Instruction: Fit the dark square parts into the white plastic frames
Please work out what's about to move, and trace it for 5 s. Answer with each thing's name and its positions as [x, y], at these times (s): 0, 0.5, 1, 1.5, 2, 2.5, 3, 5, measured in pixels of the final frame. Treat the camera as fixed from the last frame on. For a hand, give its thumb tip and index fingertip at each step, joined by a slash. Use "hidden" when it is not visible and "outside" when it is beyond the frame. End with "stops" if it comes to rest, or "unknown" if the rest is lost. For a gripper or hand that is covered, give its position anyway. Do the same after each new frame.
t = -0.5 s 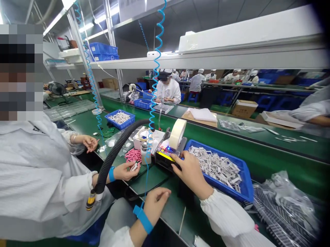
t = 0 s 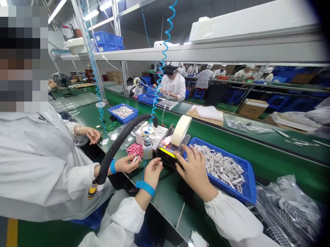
left hand: [164, 162]/[163, 159] [169, 158]/[166, 156] [166, 154]/[164, 152] [166, 156]/[165, 153] [159, 159]/[160, 160] [152, 153]/[151, 160] [170, 197]/[168, 200] unknown
right hand: [179, 162]/[175, 153] [179, 165]/[176, 151] [173, 161]/[171, 151] [175, 164]/[172, 150] [178, 167]/[176, 150] [179, 166]/[175, 151] [170, 213]/[165, 205] [189, 173]/[192, 162]

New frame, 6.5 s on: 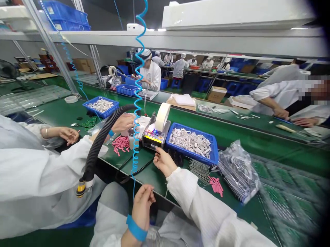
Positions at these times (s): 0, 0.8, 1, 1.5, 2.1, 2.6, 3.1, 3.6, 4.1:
white plastic frame with dark square fitted: hidden hidden hidden [176, 180] [175, 185] [174, 186] [162, 184] [176, 199] [174, 203]
left hand: [151, 186]/[153, 190] [184, 205]/[191, 206] [189, 206]/[191, 205] [175, 178]/[180, 176] [173, 185]/[174, 177] [173, 186]/[173, 179] [166, 185]/[164, 182] [173, 195]/[177, 189] [172, 192]/[177, 196]
right hand: [155, 145]/[153, 147] [222, 182]/[221, 186] [214, 184]/[216, 189] [196, 197]/[197, 204] [181, 182]/[183, 191] [178, 183]/[182, 191] [163, 204]/[161, 181] [184, 209]/[181, 201] [204, 196]/[202, 193]

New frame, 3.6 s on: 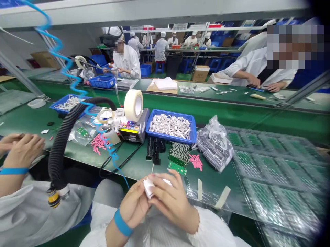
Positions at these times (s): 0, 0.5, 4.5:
left hand: [146, 183]/[152, 176] [148, 180]/[154, 182] [139, 183]/[143, 178]
right hand: [157, 194]/[154, 187] [184, 174]/[184, 172] [187, 125]/[186, 126]

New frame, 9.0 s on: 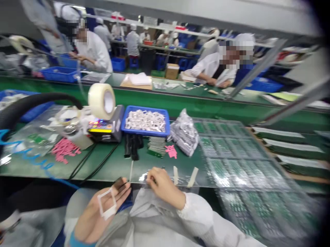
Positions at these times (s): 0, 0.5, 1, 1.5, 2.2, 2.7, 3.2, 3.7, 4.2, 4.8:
white plastic frame: [107, 204] [111, 216] [93, 222] [97, 230] [92, 210] [97, 210] [105, 212] [107, 195] [113, 182] [115, 178]
dark square part: [120, 183] [118, 190] [115, 198] [111, 198] [106, 190] [116, 191] [122, 191] [129, 173] [115, 183] [114, 178]
left hand: [98, 199]/[113, 194] [103, 213]/[123, 207] [80, 208]/[108, 213] [87, 246]/[115, 215] [84, 199]/[107, 198] [89, 196]/[112, 196] [97, 203]/[119, 199] [95, 197]/[112, 179] [118, 191]/[109, 181] [113, 181]/[115, 175]
right hand: [149, 179]/[149, 183] [120, 202]/[116, 190] [123, 209]/[120, 187] [121, 184]/[119, 190] [136, 183]/[137, 192] [128, 198]/[123, 177] [119, 198]/[113, 188] [133, 175]/[133, 169] [118, 188]/[122, 179] [138, 172]/[140, 165]

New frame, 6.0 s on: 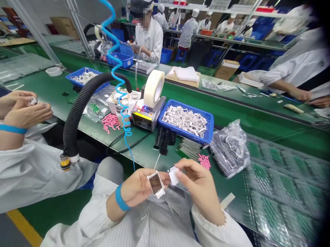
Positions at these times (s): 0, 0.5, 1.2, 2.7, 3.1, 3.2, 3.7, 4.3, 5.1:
white plastic frame: [156, 184] [153, 183] [147, 194] hidden [135, 187] [132, 187] [131, 192] [143, 198] [148, 186]
dark square part: [156, 183] [152, 181] [146, 193] hidden [135, 185] [132, 185] hidden hidden hidden
white square backing plate: [174, 176] [168, 176] [160, 176] hidden [158, 173] [152, 184] [133, 189] [144, 196] [148, 186]
left hand: [151, 183]/[164, 178] [147, 181]/[159, 183] [140, 196]/[158, 188] unknown

